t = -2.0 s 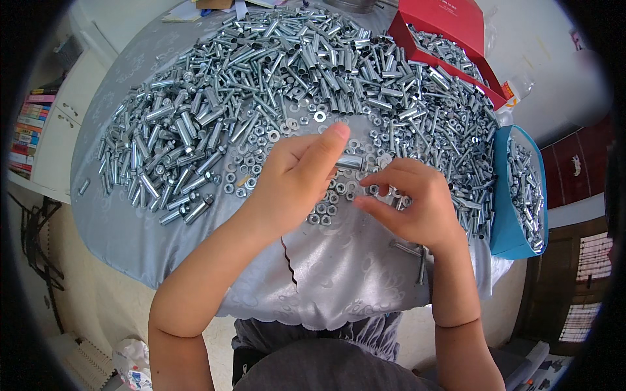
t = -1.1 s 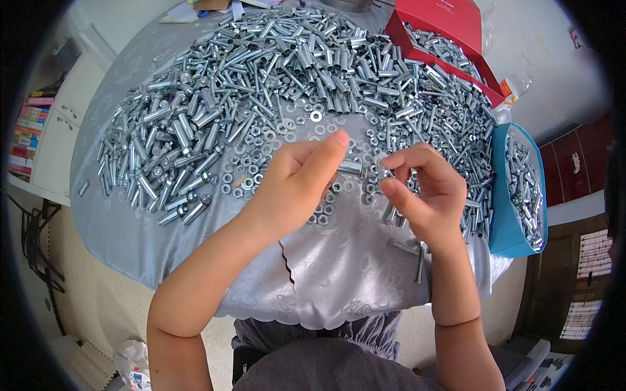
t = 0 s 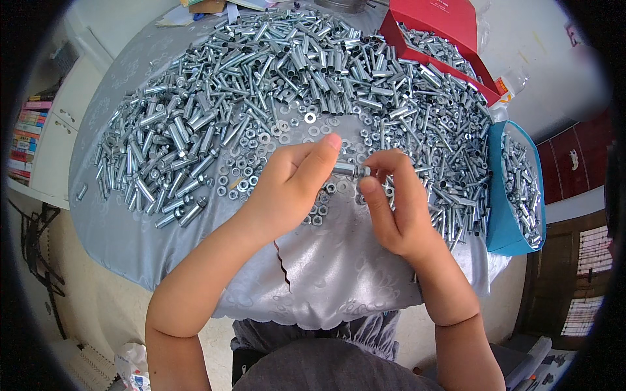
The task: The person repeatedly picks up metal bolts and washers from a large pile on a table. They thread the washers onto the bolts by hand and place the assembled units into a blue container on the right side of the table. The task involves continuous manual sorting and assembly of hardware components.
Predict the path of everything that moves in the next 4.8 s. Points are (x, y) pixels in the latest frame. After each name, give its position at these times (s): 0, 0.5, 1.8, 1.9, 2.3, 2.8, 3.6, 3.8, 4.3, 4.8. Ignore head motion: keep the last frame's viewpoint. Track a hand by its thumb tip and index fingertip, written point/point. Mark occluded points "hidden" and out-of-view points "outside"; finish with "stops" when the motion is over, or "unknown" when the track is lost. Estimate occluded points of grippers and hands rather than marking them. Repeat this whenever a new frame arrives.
sleeve anchor bolt with washer: (343, 168) (349, 183) (347, 179) (348, 179) (347, 185) (348, 181) (349, 181) (351, 184) (251, 132) (176, 97)
small hex nut: (367, 171) (371, 190) (365, 185) (366, 186) (363, 192) (365, 186) (366, 186) (368, 188) hidden hidden
left hand: (331, 140)/(313, 188) (342, 149)/(315, 198) (342, 148)/(315, 195) (343, 150)/(315, 194) (345, 151)/(314, 195) (347, 150)/(314, 196) (344, 151)/(317, 196) (350, 155)/(323, 195) (160, 79)/(187, 88) (234, 72)/(262, 117)
right hand: (362, 180)/(368, 168) (369, 188)/(370, 209) (354, 205)/(367, 185) (355, 205)/(369, 182) (359, 203)/(366, 184) (354, 207)/(364, 178) (353, 198)/(365, 180) (355, 201)/(364, 188) (370, 180)/(371, 183) (380, 162)/(384, 166)

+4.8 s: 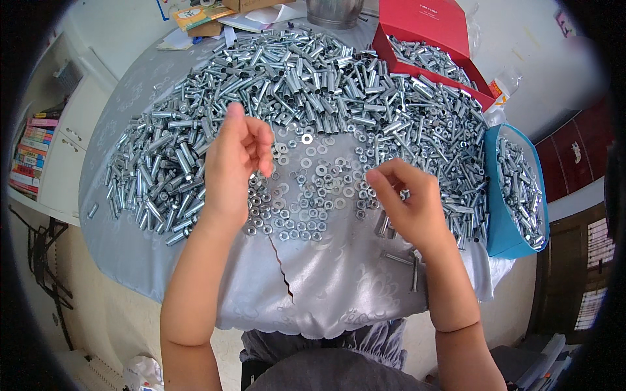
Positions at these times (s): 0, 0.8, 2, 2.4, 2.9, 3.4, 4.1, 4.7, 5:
long threaded bolt: hidden hidden hidden (363, 188) (379, 185) (380, 186) (356, 209) (365, 203) (358, 205)
metal sleeve tube: hidden hidden hidden (331, 156) (340, 184) (344, 193) (349, 216) (361, 205) (360, 206)
left hand: (231, 103)/(260, 143) (269, 115)/(292, 148) (365, 220)/(356, 195) (334, 168)/(334, 154) (348, 191)/(334, 177) (352, 202)/(336, 180) (354, 219)/(351, 201) (349, 214)/(344, 203) (344, 199)/(328, 209)
right hand: (373, 178)/(378, 181) (403, 141)/(393, 126) (382, 204)/(366, 190) (381, 193)/(381, 177) (415, 182)/(409, 177) (411, 182)/(407, 175) (402, 190)/(372, 160) (364, 210)/(360, 201) (365, 222)/(365, 225)

